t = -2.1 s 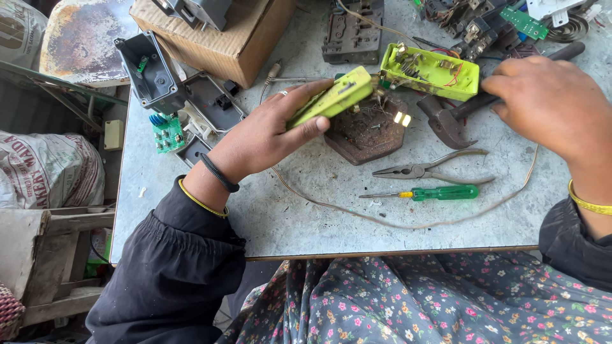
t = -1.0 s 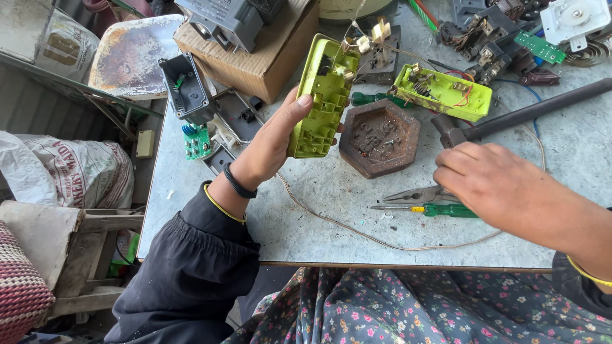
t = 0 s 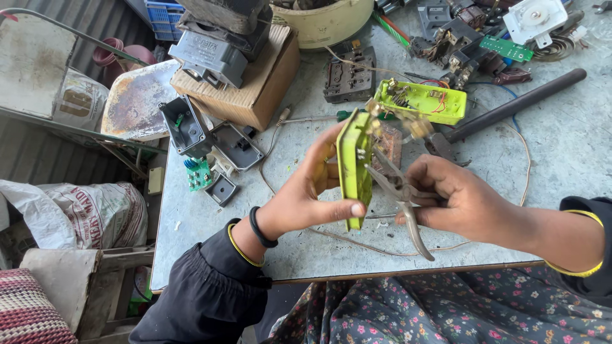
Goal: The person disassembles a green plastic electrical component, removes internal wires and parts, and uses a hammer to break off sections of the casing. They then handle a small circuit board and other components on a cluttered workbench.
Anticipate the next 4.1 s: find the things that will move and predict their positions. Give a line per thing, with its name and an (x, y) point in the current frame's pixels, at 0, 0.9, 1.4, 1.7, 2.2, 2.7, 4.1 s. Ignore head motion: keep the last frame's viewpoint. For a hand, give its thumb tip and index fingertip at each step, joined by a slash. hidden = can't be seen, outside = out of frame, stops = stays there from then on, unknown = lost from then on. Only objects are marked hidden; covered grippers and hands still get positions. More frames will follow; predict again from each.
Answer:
green plastic socket faceplate: (356, 168) (363, 178) (356, 182) (353, 179) (303, 129) (297, 139) (303, 147)
metal needle-nose pliers: (403, 196) (393, 179) (395, 177) (395, 203) (404, 165) (400, 175) (395, 177)
wire with brass socket contacts: (400, 120) (392, 125) (389, 139) (390, 159) (408, 131) (385, 143) (358, 147)
left hand: (359, 214)/(349, 124) (374, 224)/(347, 123) (373, 209)/(352, 130) (372, 223)/(358, 128) (332, 163)/(294, 89) (291, 133)/(305, 111) (294, 138)/(315, 115)
right hand: (412, 219)/(405, 193) (396, 223)/(387, 171) (401, 199)/(392, 181) (411, 208)/(403, 237) (416, 173)/(396, 198) (403, 184)/(382, 185) (410, 193)/(372, 173)

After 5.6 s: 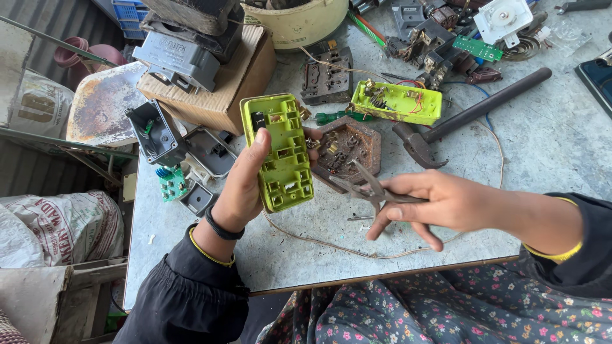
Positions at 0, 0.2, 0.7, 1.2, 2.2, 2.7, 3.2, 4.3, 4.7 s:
green plastic socket faceplate: (277, 152) (273, 149) (279, 153) (315, 190) (300, 162) (295, 163) (293, 161) (287, 157) (286, 156)
metal needle-nose pliers: (384, 196) (389, 203) (364, 220) stops
wire with brass socket contacts: (318, 137) (314, 133) (321, 137) (360, 193) (376, 143) (375, 146) (389, 138) (404, 98) (400, 101)
left hand: (261, 130)/(302, 118) (256, 126)/(296, 117) (263, 130)/(305, 119) (300, 177)/(345, 168) (291, 145)/(326, 131) (257, 128)/(321, 124) (269, 130)/(319, 128) (261, 126)/(311, 125) (247, 120)/(309, 122)
right hand: (390, 210)/(359, 197) (401, 222)/(361, 192) (382, 223)/(363, 205) (377, 217)/(362, 150) (397, 157)/(380, 142) (394, 163)/(379, 145) (412, 137)/(392, 133) (402, 134)/(403, 85) (400, 133)/(397, 79)

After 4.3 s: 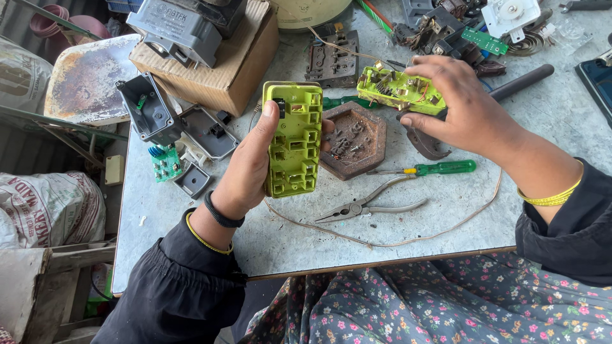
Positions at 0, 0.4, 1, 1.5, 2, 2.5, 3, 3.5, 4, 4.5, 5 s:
green plastic socket faceplate: (293, 139) (292, 138) (291, 137) (321, 130) (329, 135) (324, 137) (316, 137) (317, 140) (320, 141) (324, 139) (328, 133)
claw hammer with dark handle: (483, 102) (483, 102) (483, 102) (483, 102) (472, 107) (486, 119) (428, 138) (415, 116) (470, 84) (521, 150) (430, 110)
left hand: (269, 103)/(318, 107) (255, 97)/(316, 104) (260, 106)/(315, 105) (340, 167)/(314, 115) (323, 179)/(330, 116) (326, 181)/(320, 120) (320, 168)/(314, 119) (318, 172)/(313, 120) (319, 174)/(304, 100) (320, 174)/(307, 100) (326, 165)/(326, 111)
right hand: (405, 124)/(410, 73) (403, 122)/(404, 68) (409, 120)/(413, 81) (429, 155)/(438, 146) (468, 135)/(453, 118) (472, 138)/(461, 126) (437, 152)/(429, 122) (428, 151)/(423, 124) (443, 137)/(442, 132) (452, 143)/(452, 136) (430, 131)/(424, 93)

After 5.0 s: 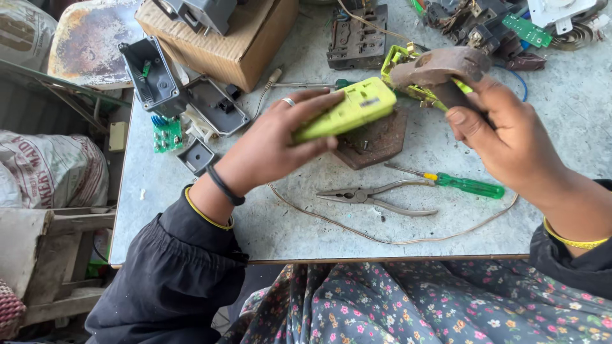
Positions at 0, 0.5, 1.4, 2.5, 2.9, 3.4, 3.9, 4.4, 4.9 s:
green plastic socket faceplate: (344, 111) (322, 82) (338, 116) (315, 71) (327, 87) (371, 188) (367, 184) stops
claw hammer with dark handle: (457, 96) (464, 100) (442, 123) (507, 143) (489, 145) (483, 140) stops
left hand: (339, 146)/(345, 86) (298, 89)/(315, 90) (331, 157)/(343, 102) (291, 87)/(313, 64) (297, 93)/(341, 80) (356, 170)/(388, 157) (352, 167)/(385, 154) (353, 169)/(386, 153) (354, 173)/(384, 152)
right hand: (453, 119)/(451, 77) (464, 123)/(457, 83) (433, 140)/(432, 101) (465, 169)/(444, 141) (454, 159)/(442, 131) (383, 195)/(387, 133) (390, 169)/(387, 127) (396, 174)/(395, 125) (399, 174)/(397, 127)

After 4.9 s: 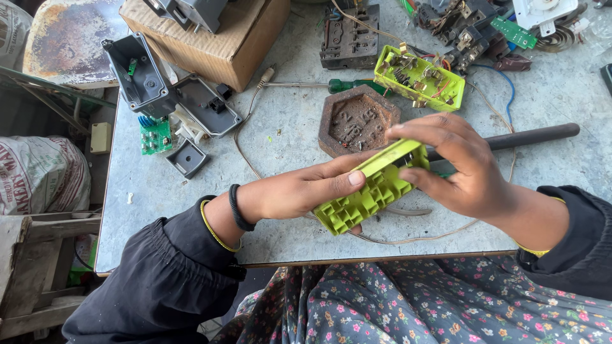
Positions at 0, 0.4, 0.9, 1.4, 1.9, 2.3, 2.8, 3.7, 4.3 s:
green plastic socket faceplate: (370, 186) (303, 64) (300, 65) (301, 69) (298, 70) (299, 73) (303, 69) (291, 58) (303, 66)
green plastic casing base with wiring: (419, 77) (419, 78) (419, 79) (415, 72) (438, 64) outside outside outside outside
wire with brass socket contacts: (423, 85) (422, 85) (424, 85) (422, 84) (446, 75) outside hidden hidden hidden
left hand: (357, 177)/(384, 154) (289, 91)/(297, 54) (286, 85)/(295, 54) (287, 88)/(299, 59) (284, 87)/(295, 60) (285, 87)/(295, 65) (291, 77)/(296, 63) (265, 61)/(297, 60) (257, 54)/(314, 70)
right hand: (402, 176)/(400, 130) (461, 102)/(477, 83) (449, 115)/(459, 101) (438, 109)/(445, 86) (462, 102)/(474, 83) outside outside outside (395, 26)/outside

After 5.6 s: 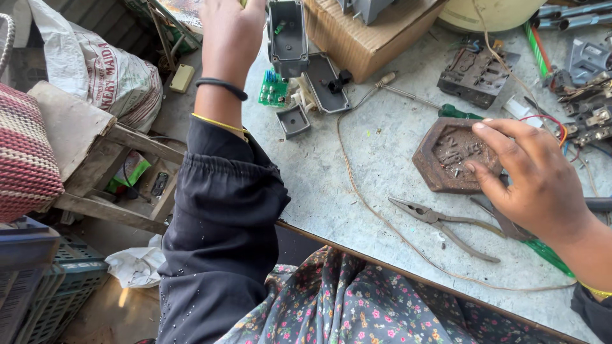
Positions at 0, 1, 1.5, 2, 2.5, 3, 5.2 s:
green plastic socket faceplate: (243, 3) (257, 41) (264, 48) (267, 53) (265, 55) (271, 56) (263, 52)
open gray plastic junction box: (288, 34) (292, 56) (298, 67) (299, 75) (298, 76) (310, 86) (269, 93)
left hand: outside (255, 21)/(252, 35) (261, 23)/(247, 41) (270, 39)/(263, 30) (263, 21)/(257, 33) (273, 36)/(268, 31) (268, 44)/(265, 41)
right hand: (473, 168)/(478, 129) (473, 169)/(475, 134) (475, 171)/(477, 137) (475, 172)/(477, 139) (473, 172)/(475, 139) (444, 178)/(439, 153) (569, 139)/(585, 116)

